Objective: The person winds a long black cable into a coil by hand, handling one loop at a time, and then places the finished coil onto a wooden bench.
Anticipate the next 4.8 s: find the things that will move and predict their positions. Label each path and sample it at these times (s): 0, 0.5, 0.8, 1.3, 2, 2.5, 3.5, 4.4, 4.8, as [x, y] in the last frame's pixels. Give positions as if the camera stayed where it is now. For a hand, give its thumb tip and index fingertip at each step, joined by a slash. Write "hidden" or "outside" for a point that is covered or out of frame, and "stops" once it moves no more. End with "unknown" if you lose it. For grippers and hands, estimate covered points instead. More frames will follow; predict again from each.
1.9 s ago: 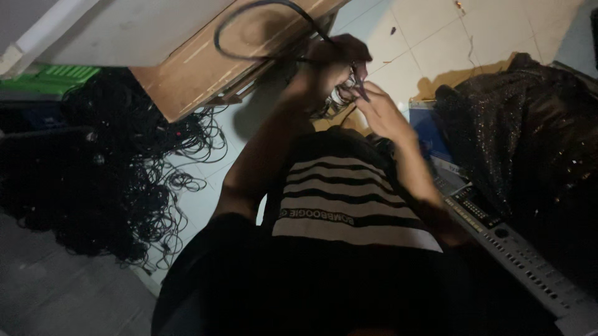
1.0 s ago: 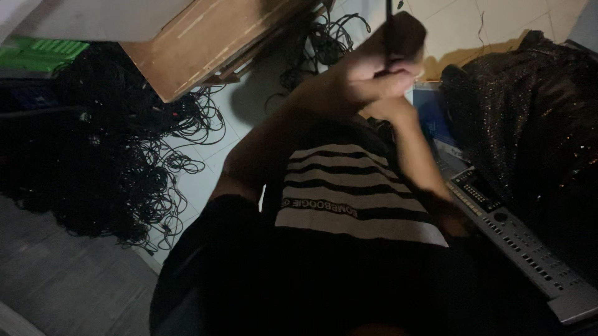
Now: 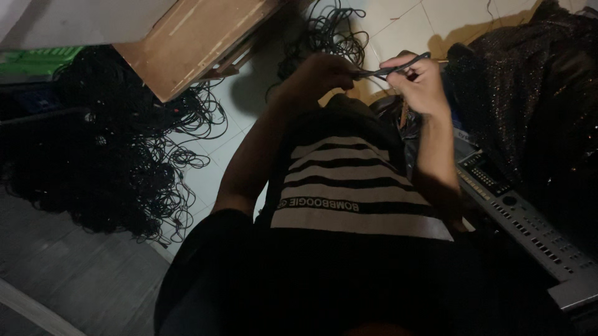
long black cable: [378, 72] [381, 62] [377, 70] [369, 70] [360, 70] [357, 70] [367, 52] [335, 47] [321, 47]
left hand: [350, 83]/[355, 76] [349, 46]/[354, 55] [362, 76]/[355, 81] [332, 70]/[330, 75] [283, 80]/[276, 75] [310, 78]/[318, 68] [357, 70]/[352, 62] [302, 29]/[289, 4] [269, 18]/[258, 1]
right hand: [390, 77]/[385, 66] [386, 77]/[386, 64] [375, 82]/[368, 75] [376, 77]/[372, 68] [372, 76]/[364, 67] [371, 68]/[365, 66] [387, 46]/[402, 45] [387, 75]/[385, 85] [409, 89]/[410, 101]

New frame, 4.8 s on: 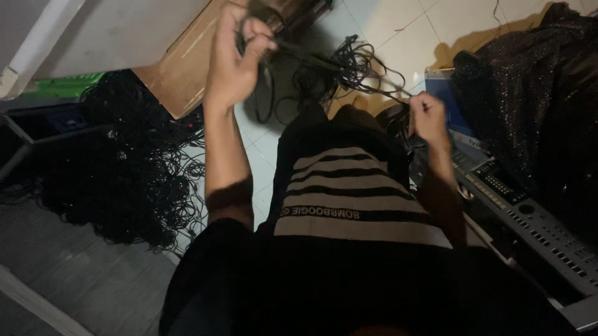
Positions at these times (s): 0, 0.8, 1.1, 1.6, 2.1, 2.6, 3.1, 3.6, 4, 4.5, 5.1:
long black cable: [322, 63] [382, 50] [391, 72] [389, 48] [365, 40] [389, 22] [375, 39] [359, 41] [324, 66] [297, 54] [301, 37]
left hand: [271, 41]/[260, 27] [322, 56]/[321, 35] [339, 71]/[342, 59] [353, 59]/[355, 53] [346, 48]/[347, 41] [346, 47]/[357, 42] [357, 49]/[354, 27] [228, 51]/[232, 48] [275, 74]/[278, 53] [217, 55]/[212, 66] [255, 36]/[256, 36]
right hand: [411, 99]/[413, 111] [468, 58]/[483, 51] [471, 49]/[498, 26] [469, 30]/outside [431, 37]/[428, 56] [520, 32]/[566, 7] [469, 21]/[455, 32] outside [329, 60]/[322, 67] [348, 34]/[342, 31] [308, 59]/[303, 61]

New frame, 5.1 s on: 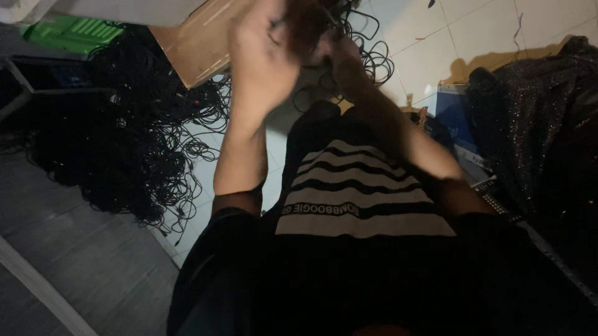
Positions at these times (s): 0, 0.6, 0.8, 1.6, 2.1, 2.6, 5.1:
long black cable: [332, 23] [356, 63] [394, 82] [429, 100] [431, 92] [437, 67] [308, 10]
left hand: [293, 10]/[295, 10] [133, 78]/[139, 77] [132, 120]/[130, 125] [367, 114]/[377, 76] [383, 85]/[384, 83] [422, 104]/[424, 102] [208, 57]/[205, 72]
right hand: [330, 49]/[324, 51] [569, 50]/[559, 52] [583, 67]/[574, 65] [496, 114]/[486, 104] [568, 120]/[552, 111] [391, 105]/[385, 100] outside

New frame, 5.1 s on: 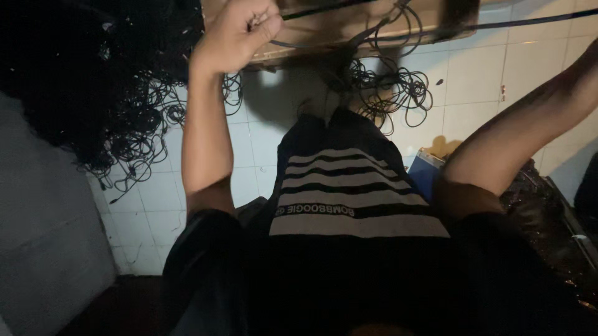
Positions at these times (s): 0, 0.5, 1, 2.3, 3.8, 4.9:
long black cable: [383, 23] [369, 36] [358, 55] [378, 51] [378, 65] [397, 62]
left hand: [280, 20]/[268, 32] outside/[313, 4] [288, 7]/outside [374, 22]/[379, 3] [367, 55]/[363, 50] [332, 57]/[338, 28]
right hand: [549, 19]/outside [349, 64]/[341, 53] [362, 91]/[357, 83] [387, 74]/[389, 63] [409, 70]/[416, 67] [454, 70]/[447, 83]

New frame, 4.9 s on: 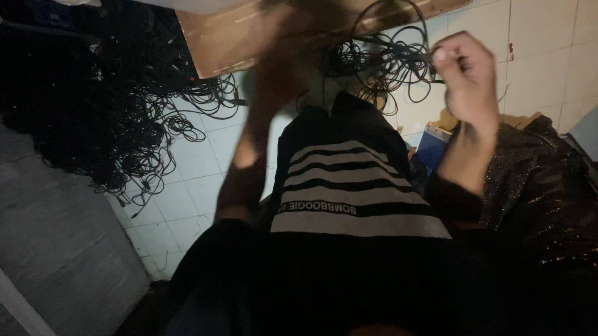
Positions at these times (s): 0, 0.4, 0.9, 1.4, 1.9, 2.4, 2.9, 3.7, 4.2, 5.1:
long black cable: [378, 51] [390, 67] [400, 58] [381, 63] [388, 47] [393, 73] [382, 85] [396, 72] [397, 64] [416, 58]
left hand: [311, 56]/[312, 27] [368, 81]/[370, 71] [398, 83]/[392, 81] [294, 80]/[291, 56] [287, 38]/[276, 54] [336, 91]/[321, 93] [385, 101]/[383, 98] [362, 104]/[372, 75] [382, 69]/[386, 59] [381, 66]/[381, 69]
right hand: [440, 51]/[435, 65] [416, 52]/[413, 71] [404, 75]/[408, 79] [503, 54]/[492, 77] [489, 31]/[481, 66] [447, 52]/[449, 81] [394, 87]/[393, 100] [410, 69]/[458, 28] [415, 71]/[413, 68] [522, 64]/[567, 45]

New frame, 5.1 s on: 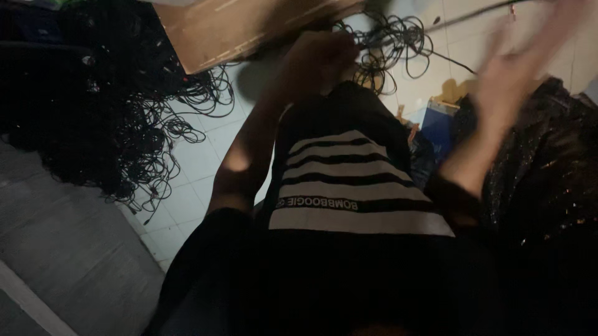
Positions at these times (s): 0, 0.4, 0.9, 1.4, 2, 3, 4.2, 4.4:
long black cable: [392, 39] [385, 41] [371, 74] [357, 86] [365, 81] [334, 88] [335, 74] [330, 75]
left hand: [356, 52]/[357, 56] [337, 66]/[335, 64] [382, 79]/[375, 21] [356, 88]/[353, 80] [348, 100]/[353, 95] [325, 111]/[327, 105] [317, 48]/[322, 63] [350, 103]/[360, 97]
right hand: [507, 31]/[554, 3] [526, 19]/[517, 25] [389, 78]/[384, 76] [395, 64]/[393, 80] [382, 84]/[385, 93] [346, 109]/[349, 107] [340, 103]/[345, 101] [350, 86]/[354, 78]

